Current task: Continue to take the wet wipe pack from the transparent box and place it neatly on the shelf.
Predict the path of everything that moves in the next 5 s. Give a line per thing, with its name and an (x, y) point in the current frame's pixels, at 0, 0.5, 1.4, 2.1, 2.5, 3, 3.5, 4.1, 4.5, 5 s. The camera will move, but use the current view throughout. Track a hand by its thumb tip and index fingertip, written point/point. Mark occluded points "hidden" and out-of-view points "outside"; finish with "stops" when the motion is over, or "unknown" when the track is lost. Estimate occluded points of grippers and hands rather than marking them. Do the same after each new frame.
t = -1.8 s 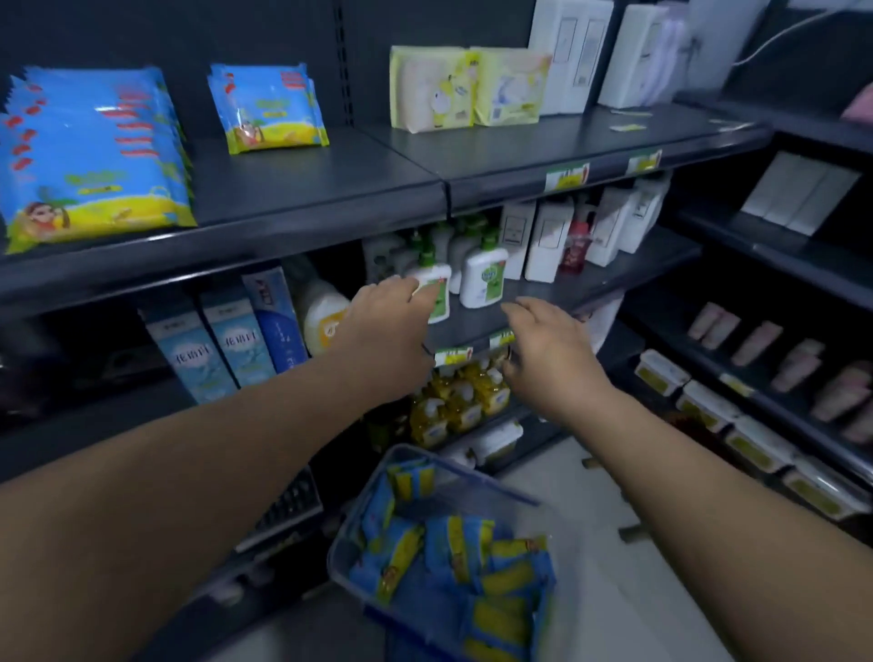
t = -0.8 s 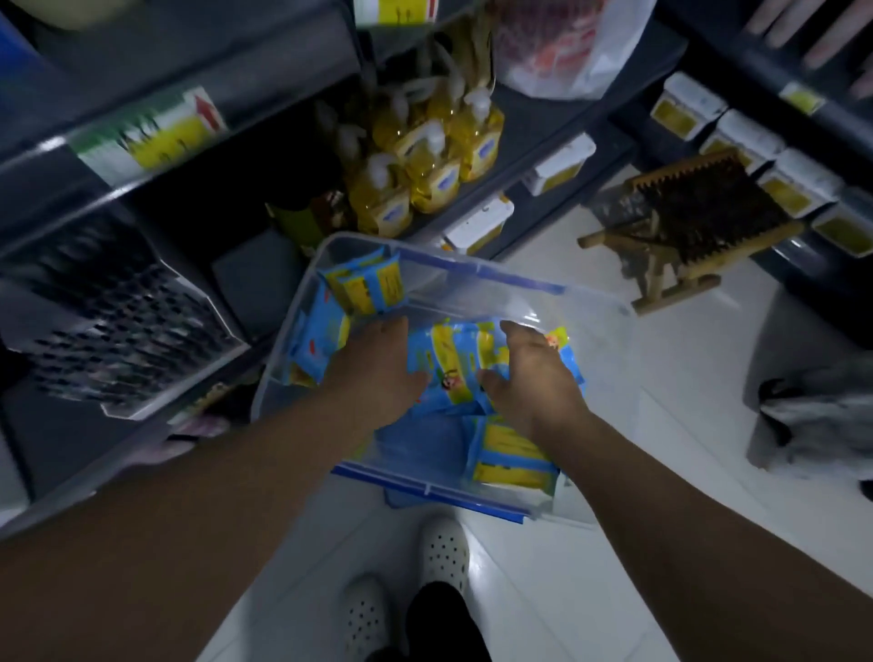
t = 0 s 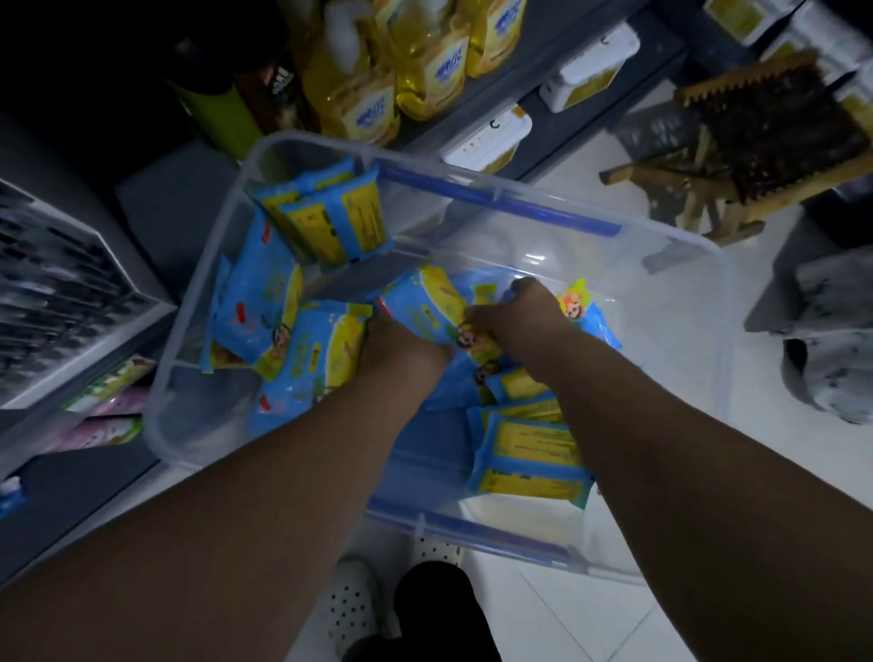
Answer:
blue and yellow wet wipe pack: (434, 311) (450, 301) hidden hidden hidden hidden hidden hidden hidden hidden
left hand: (459, 344)/(402, 308) (451, 326)/(444, 315) unknown
right hand: (463, 310)/(490, 303) (457, 297)/(476, 292) unknown

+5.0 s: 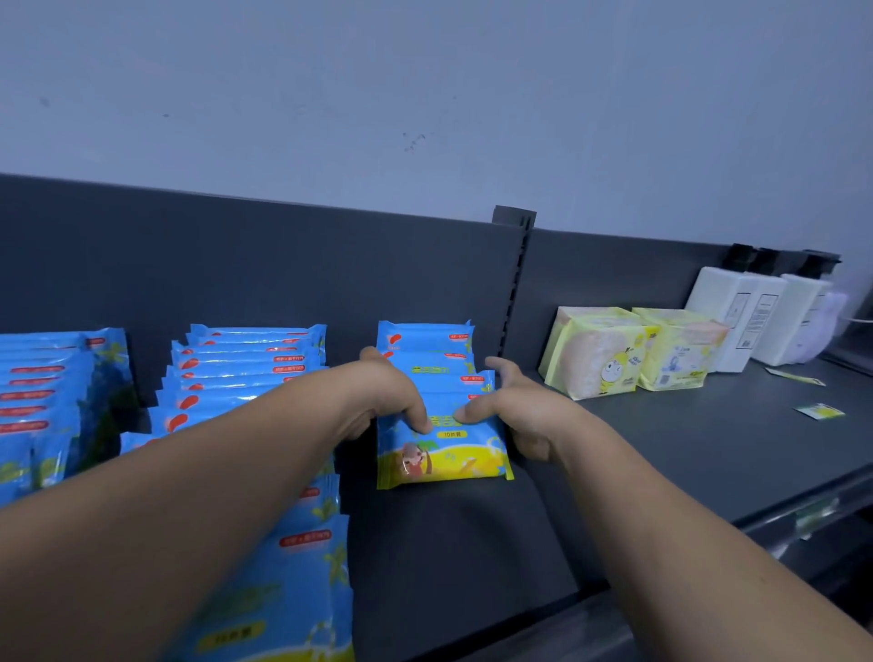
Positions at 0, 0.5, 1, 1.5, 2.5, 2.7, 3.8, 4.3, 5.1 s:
blue and yellow wet wipe pack: (442, 437) (434, 402) (443, 393) (457, 394) stops
left hand: (426, 431)/(385, 371) (421, 417)/(374, 310) (411, 402)/(371, 334) (431, 429)/(389, 318) outside outside outside outside outside
right hand: (453, 428)/(476, 365) (448, 423)/(495, 339) (467, 417)/(493, 346) (485, 436)/(533, 357) outside outside outside outside outside

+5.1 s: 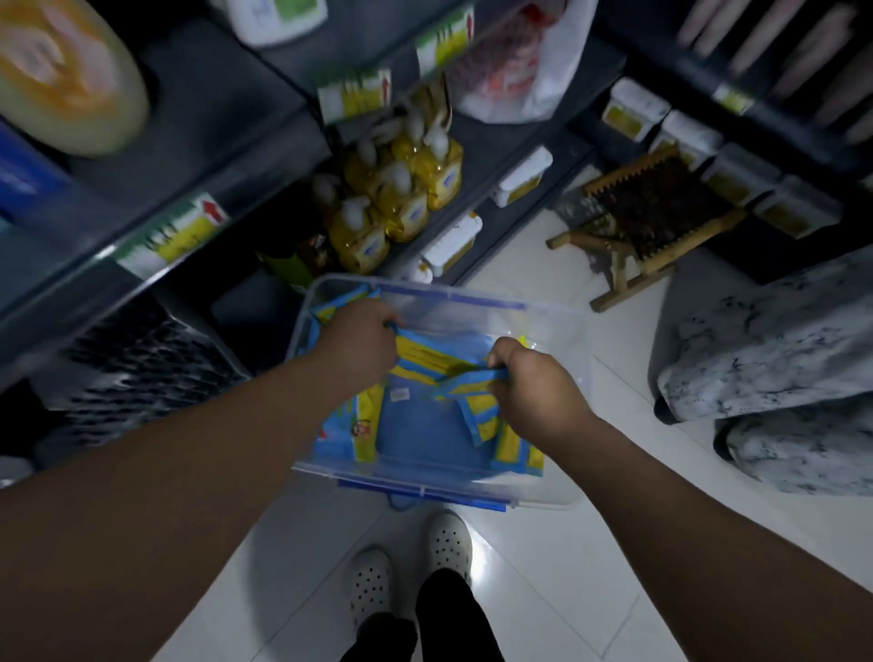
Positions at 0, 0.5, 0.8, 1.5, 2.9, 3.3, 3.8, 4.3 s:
blue and yellow wet wipe pack: (430, 358) (402, 230) outside hidden hidden hidden hidden hidden
blue and yellow wet wipe pack: (477, 396) (511, 304) outside hidden hidden hidden hidden hidden
left hand: (383, 334)/(406, 333) (357, 143)/(329, 156) outside unknown
right hand: (501, 385)/(489, 370) (532, 228)/(520, 222) outside unknown

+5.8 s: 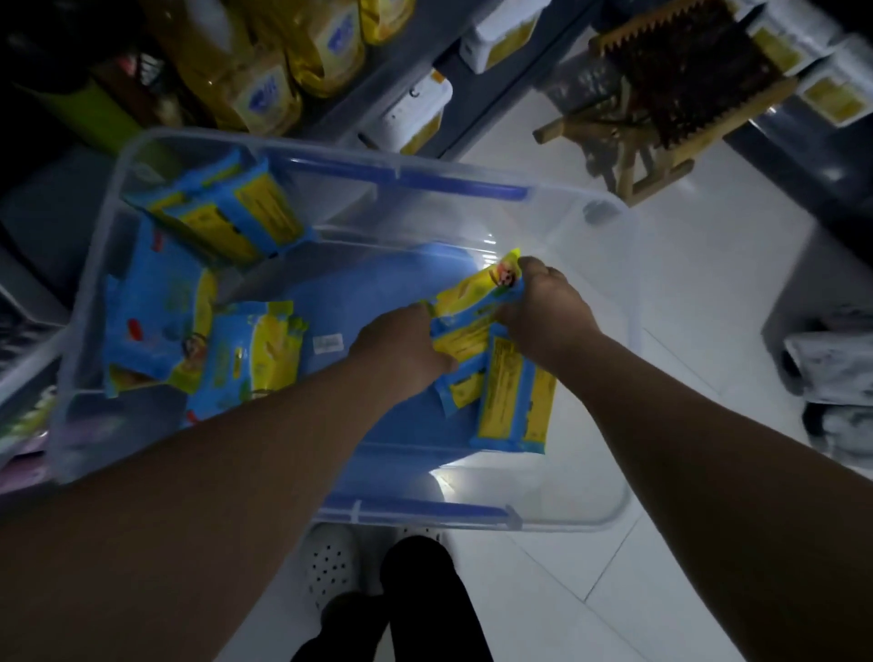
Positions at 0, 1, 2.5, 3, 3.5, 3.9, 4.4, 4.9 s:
blue and yellow wet wipe pack: (464, 348) (332, 276) hidden hidden hidden hidden hidden hidden
blue and yellow wet wipe pack: (477, 289) (416, 147) hidden hidden hidden hidden hidden hidden
left hand: (460, 363)/(435, 330) (268, 150)/(233, 196) unknown
right hand: (498, 307)/(518, 269) (494, 144)/(513, 125) unknown

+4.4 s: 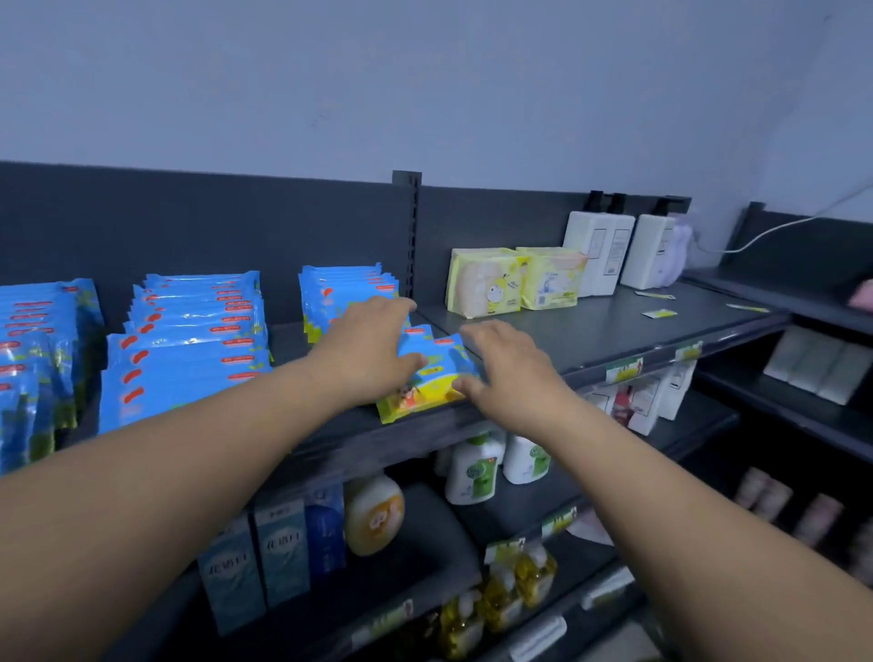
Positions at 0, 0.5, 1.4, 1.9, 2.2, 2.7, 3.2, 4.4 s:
left hand: (427, 354)/(412, 298) (543, 519)/(539, 442) outside outside outside outside outside outside
right hand: (452, 376)/(459, 323) (569, 526)/(570, 462) outside outside outside outside outside outside

